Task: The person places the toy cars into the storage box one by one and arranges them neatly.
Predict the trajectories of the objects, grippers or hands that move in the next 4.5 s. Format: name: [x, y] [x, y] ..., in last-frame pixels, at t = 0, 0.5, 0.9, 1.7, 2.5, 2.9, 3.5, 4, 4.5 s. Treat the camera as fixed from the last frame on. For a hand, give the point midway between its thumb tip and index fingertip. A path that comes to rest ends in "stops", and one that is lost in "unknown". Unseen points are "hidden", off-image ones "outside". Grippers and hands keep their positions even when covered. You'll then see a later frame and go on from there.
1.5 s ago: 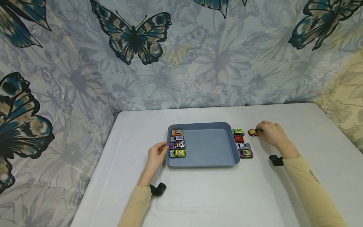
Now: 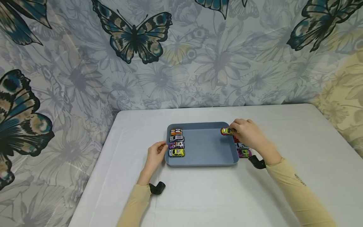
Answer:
yellow toy car with red and black markings: [229, 131] [207, 142] [192, 153] [178, 160] stops
right hand: [236, 132] [214, 143] [199, 152] [185, 160] [183, 161] [182, 161] [207, 154] [242, 147] [250, 154]

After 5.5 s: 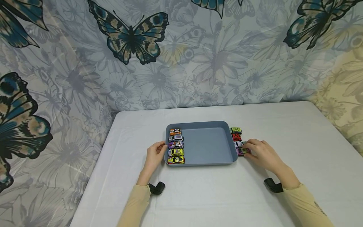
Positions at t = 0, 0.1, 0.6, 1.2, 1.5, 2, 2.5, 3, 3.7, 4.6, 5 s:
purple and green toy car: [243, 151] [244, 151] [246, 145] [236, 132] [226, 129] [209, 128] [199, 128] [193, 130] stops
right hand: [249, 152] [250, 152] [254, 146] [245, 134] [233, 131] [216, 129] [205, 129] [199, 130] [197, 130] [202, 128] [216, 129]

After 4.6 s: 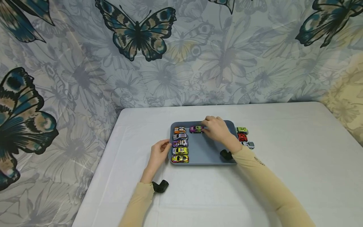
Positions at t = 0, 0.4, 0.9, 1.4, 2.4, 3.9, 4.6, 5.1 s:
white and black toy car: [248, 145] [248, 145] [248, 145] [248, 145] [248, 145] [225, 131] [205, 134] [198, 135]
right hand: [207, 128] [222, 129] [242, 136] [250, 143] [253, 146] [232, 133] [212, 135] [204, 136]

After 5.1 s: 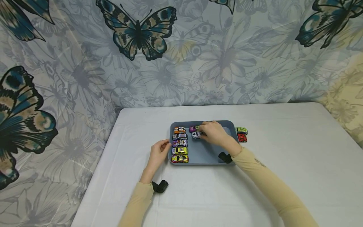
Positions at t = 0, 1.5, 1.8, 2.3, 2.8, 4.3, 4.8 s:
right hand: [205, 136] [202, 136] [203, 135] [218, 130] [237, 133] [246, 137] [250, 133]

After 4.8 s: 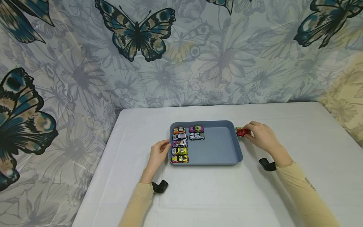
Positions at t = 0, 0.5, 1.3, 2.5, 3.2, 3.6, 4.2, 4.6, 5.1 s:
red toy car: [243, 132] [238, 129] [212, 134] [195, 143] stops
right hand: [250, 133] [243, 130] [216, 135] [202, 144] [201, 145] [201, 144] [221, 130] [237, 127] [246, 128]

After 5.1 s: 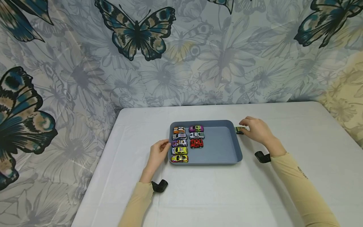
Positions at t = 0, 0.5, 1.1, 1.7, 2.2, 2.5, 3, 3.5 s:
lime green toy car: [241, 131] [242, 130] [242, 130] [244, 125] [237, 126] [226, 131] [214, 143] [205, 150]
right hand: [246, 128] [246, 129] [245, 130] [251, 126] [243, 127] [233, 132] [220, 144] [212, 151]

